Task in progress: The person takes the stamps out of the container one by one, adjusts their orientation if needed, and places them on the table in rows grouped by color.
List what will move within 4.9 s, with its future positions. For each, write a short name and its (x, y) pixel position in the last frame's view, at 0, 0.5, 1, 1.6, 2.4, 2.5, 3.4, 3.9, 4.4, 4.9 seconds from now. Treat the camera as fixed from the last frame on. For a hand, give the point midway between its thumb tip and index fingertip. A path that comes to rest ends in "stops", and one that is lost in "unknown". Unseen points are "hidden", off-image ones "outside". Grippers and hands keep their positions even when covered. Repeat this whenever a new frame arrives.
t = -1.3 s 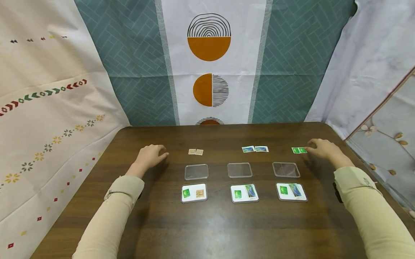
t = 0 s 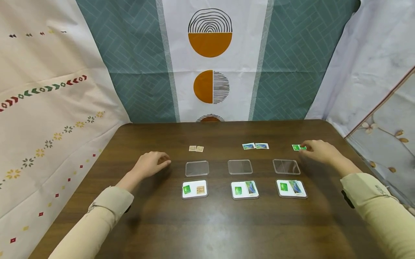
left hand: (167, 161) (168, 164) (171, 171) (172, 183) (178, 191) (179, 191) (181, 192) stops
right hand: (299, 150) (291, 153) (280, 155) (260, 166) (230, 180) (225, 182) (199, 182) (191, 183) (187, 188) (186, 190)

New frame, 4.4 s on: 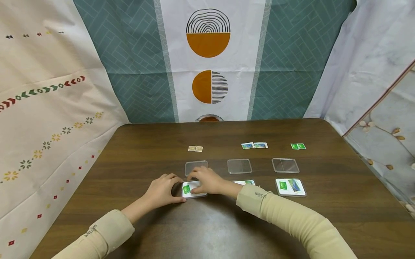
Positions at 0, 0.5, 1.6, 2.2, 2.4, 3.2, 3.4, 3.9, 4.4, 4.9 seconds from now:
green postage stamp: (186, 189) (186, 189) (186, 189) (187, 187) (188, 186) (198, 177) (203, 174) (217, 166) (232, 159) (249, 154)
right hand: (187, 188) (186, 190) (187, 190) (187, 187) (188, 186) (196, 177) (201, 174) (215, 166) (231, 159) (247, 154)

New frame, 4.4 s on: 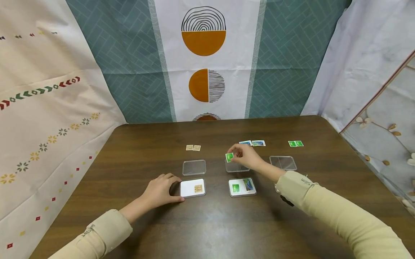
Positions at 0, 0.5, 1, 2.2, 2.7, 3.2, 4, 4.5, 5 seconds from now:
green postage stamp: (230, 158) (246, 153) (257, 148) (282, 139) (284, 143) stops
right hand: (228, 158) (245, 153) (256, 148) (281, 138) (284, 141) stops

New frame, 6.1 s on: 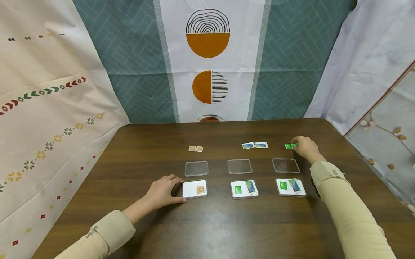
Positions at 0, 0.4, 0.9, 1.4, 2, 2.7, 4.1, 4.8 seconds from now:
right hand: (292, 146) (290, 146) (284, 148) (277, 144) (265, 147) (249, 156) (214, 178) (204, 184)

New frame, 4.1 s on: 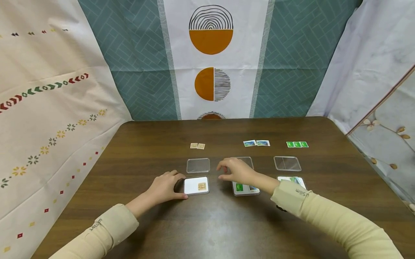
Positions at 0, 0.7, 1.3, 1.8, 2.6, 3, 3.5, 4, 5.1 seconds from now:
tan postage stamp: (202, 186) (202, 186) (202, 186) (202, 186) (202, 185) (202, 185) (202, 184) (203, 183) (209, 168)
right hand: (216, 176) (206, 181) (202, 184) (200, 186) (201, 186) (201, 186) (201, 185) (201, 182) (208, 167)

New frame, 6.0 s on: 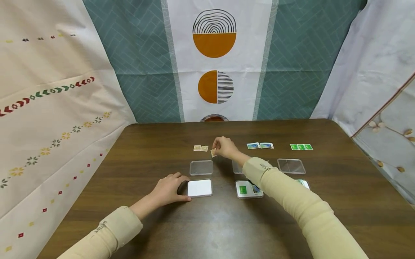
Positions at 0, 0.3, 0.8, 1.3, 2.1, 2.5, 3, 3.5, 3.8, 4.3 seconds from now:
right hand: (212, 151) (212, 145) (210, 146) (210, 149) (210, 147) (212, 147) (214, 147) (215, 150) (216, 151) (221, 149)

